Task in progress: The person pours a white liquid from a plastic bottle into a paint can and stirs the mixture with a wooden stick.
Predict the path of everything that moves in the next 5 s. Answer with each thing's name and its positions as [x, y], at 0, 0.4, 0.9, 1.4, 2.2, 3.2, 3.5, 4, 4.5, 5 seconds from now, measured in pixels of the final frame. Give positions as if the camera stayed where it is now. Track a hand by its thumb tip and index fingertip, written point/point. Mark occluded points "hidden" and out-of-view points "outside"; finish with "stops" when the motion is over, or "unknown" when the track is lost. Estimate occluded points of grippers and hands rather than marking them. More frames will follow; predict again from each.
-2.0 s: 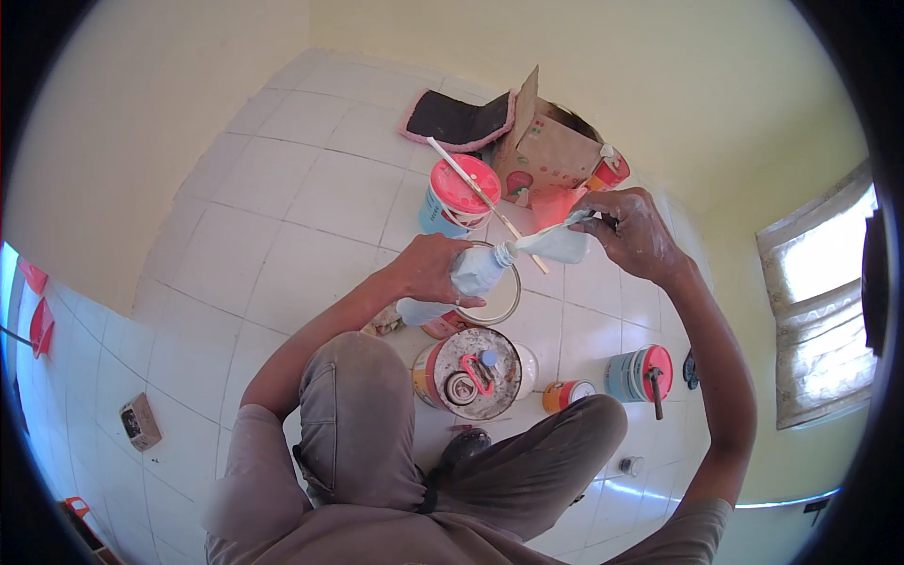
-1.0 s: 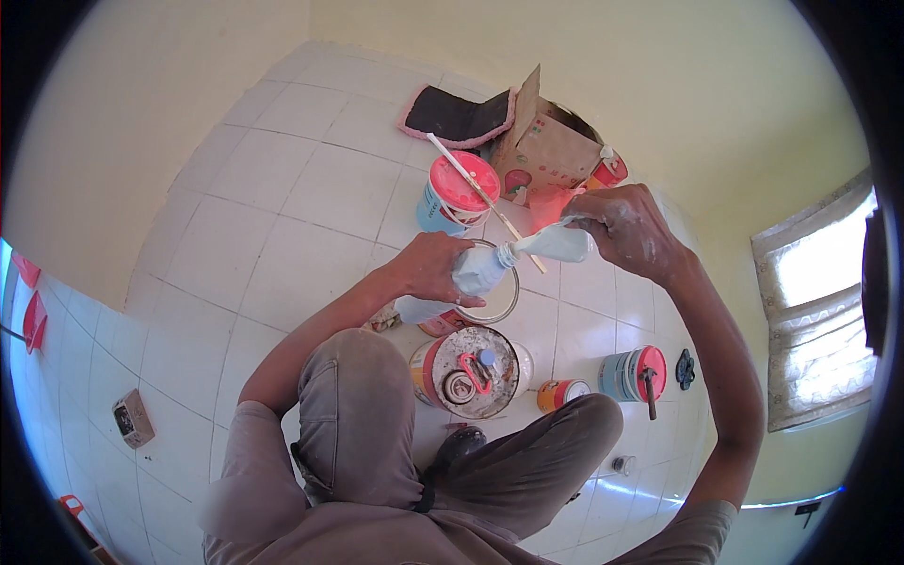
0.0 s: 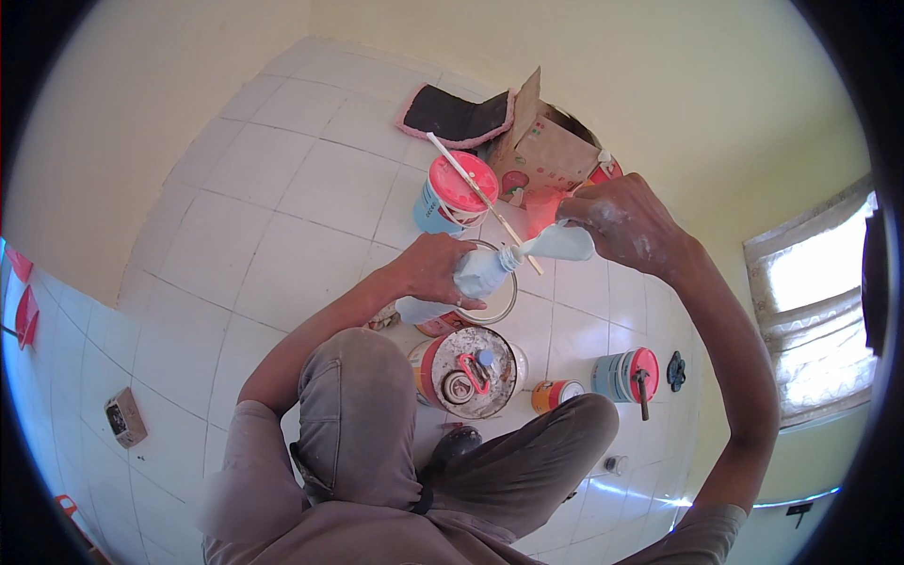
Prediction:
white plastic bottle: [460, 284] [458, 285] [457, 283] [456, 284] [458, 284] [457, 285] [457, 285] [456, 286] [455, 286] [442, 285]
paint-covered plastic scoop: [561, 243] [556, 244] [550, 243] [544, 242] [546, 239] [538, 248] stops
left hand: [474, 306]/[470, 261] [473, 305]/[470, 264] [472, 304]/[471, 261] [471, 305]/[468, 263] [471, 307]/[467, 262] [471, 308]/[469, 264] [470, 309]/[467, 265] [469, 309]/[468, 266] [468, 309]/[467, 264] [450, 311]/[452, 263]
right hand: [584, 223]/[573, 218] [576, 224]/[566, 217] [572, 219]/[557, 217] [572, 213]/[552, 214] [578, 207]/[560, 209] [552, 223]/[546, 217] [553, 222]/[544, 217] [548, 224]/[539, 218] [549, 233]/[533, 228] [559, 236]/[549, 232]

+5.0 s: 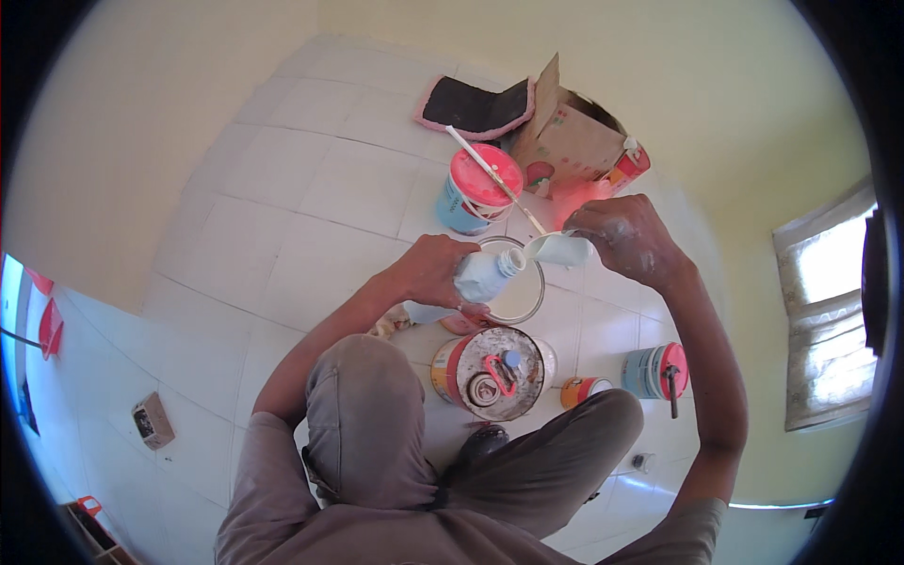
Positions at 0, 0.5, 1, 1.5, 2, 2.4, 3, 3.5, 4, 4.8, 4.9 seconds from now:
white plastic bottle: [466, 284] [445, 290] [439, 278] [424, 271] [392, 145] outside [410, 142] [417, 230] [427, 225] [445, 234] [452, 239]
paint-covered plastic scoop: [559, 249] [513, 274] [512, 277] [511, 280] [506, 280] [503, 275] [493, 268] [483, 275] [472, 281] [524, 266] [536, 262]
left hand: [475, 311]/[476, 261] [453, 314]/[458, 269] [453, 292]/[457, 250] [445, 277]/[439, 237] [439, 161]/[406, 122] outside [478, 134]/[418, 99] [461, 240]/[422, 208] [467, 239]/[432, 205] [472, 253]/[443, 210] [468, 256]/[442, 212]
right hand: [587, 231]/[576, 227] [534, 266]/[524, 262] [530, 270]/[520, 266] [527, 272]/[518, 269] [521, 271]/[514, 268] [512, 268]/[505, 263] [503, 257]/[498, 252] [478, 271]/[485, 272] [480, 281]/[474, 277] [536, 259]/[533, 251] [549, 252]/[547, 243]

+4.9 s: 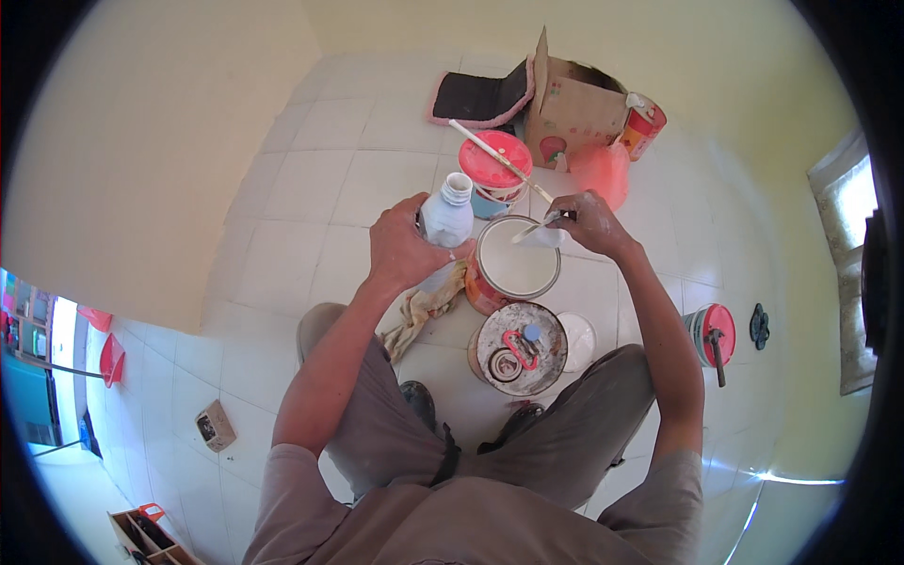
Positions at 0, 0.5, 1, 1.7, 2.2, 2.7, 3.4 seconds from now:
white plastic bottle: [446, 226] [450, 220] [439, 215] [424, 221] [465, 226] [508, 235] [517, 242]
paint-covered plastic scoop: [542, 236] [541, 234] [517, 255] [494, 227] [572, 171] [586, 164] [581, 179]
left hand: [463, 239]/[435, 203] [468, 233]/[438, 197] [463, 232]/[430, 195] [448, 234]/[415, 198] [484, 242]/[458, 207] [522, 253]/[503, 207] [524, 266]/[506, 216]
right hand: [554, 224]/[551, 216] [560, 222]/[561, 217] [527, 254]/[531, 248] [511, 222]/[511, 218] [595, 152]/[596, 145] [614, 134]/[605, 128] [608, 147]/[591, 146]

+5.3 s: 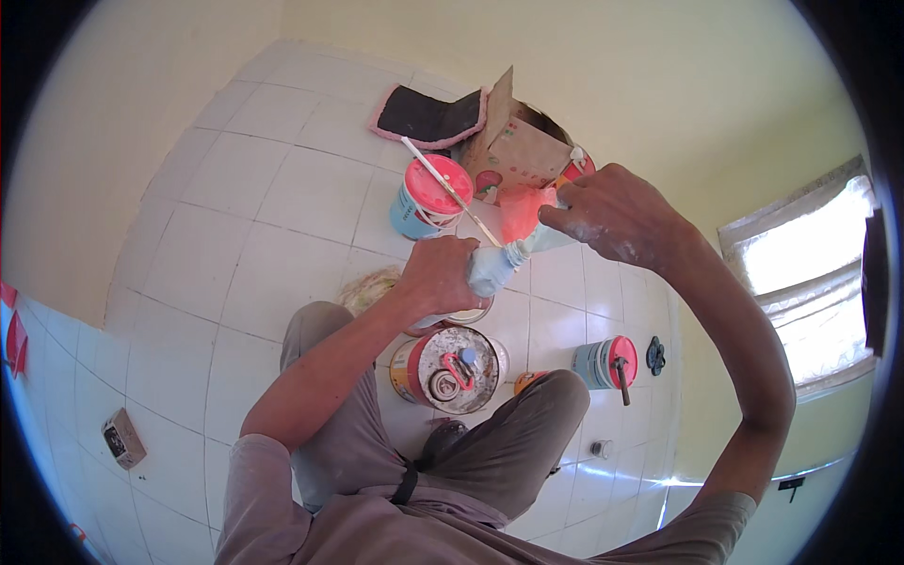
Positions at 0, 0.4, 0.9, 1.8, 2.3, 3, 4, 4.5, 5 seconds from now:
white plastic bottle: [480, 277] [478, 276] [479, 276] [477, 276] [476, 276] [475, 276] [467, 275] [429, 275] [354, 227]
paint-covered plastic scoop: [548, 237] [545, 237] [539, 239] [532, 240] [529, 240] [518, 242] [518, 244] [510, 255] [441, 293]
left hand: [480, 299]/[471, 257] [478, 298]/[469, 258] [478, 299]/[468, 257] [476, 299]/[467, 259] [476, 298]/[467, 257] [474, 298]/[464, 255] [467, 298]/[456, 252] [433, 296]/[423, 250] [386, 252]/[364, 209]
right hand: [578, 214]/[566, 210] [574, 218]/[564, 211] [569, 221]/[563, 215] [561, 223]/[563, 216] [556, 222]/[561, 214] [556, 224]/[557, 218] [549, 229]/[548, 223] [522, 238]/[513, 228] [445, 296]/[436, 281]

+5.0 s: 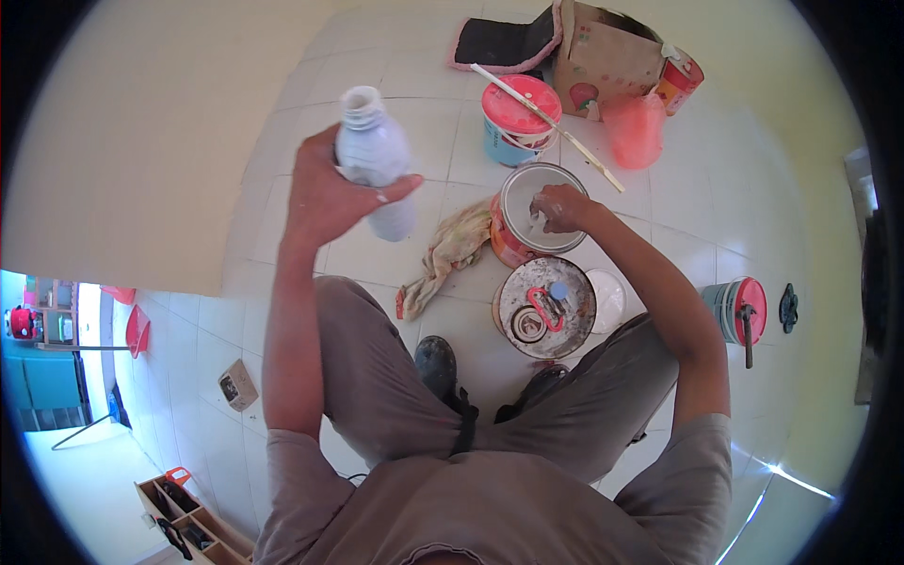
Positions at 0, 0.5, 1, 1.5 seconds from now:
white plastic bottle: [376, 161] [366, 220] [382, 252] [381, 247]
left hand: [413, 179]/[387, 142] [390, 228]/[371, 208] [399, 246]/[372, 235] [402, 244]/[376, 229]
right hand: [545, 225]/[534, 209] [618, 131]/[554, 159] [587, 145]/[546, 168] [550, 151]/[526, 168]

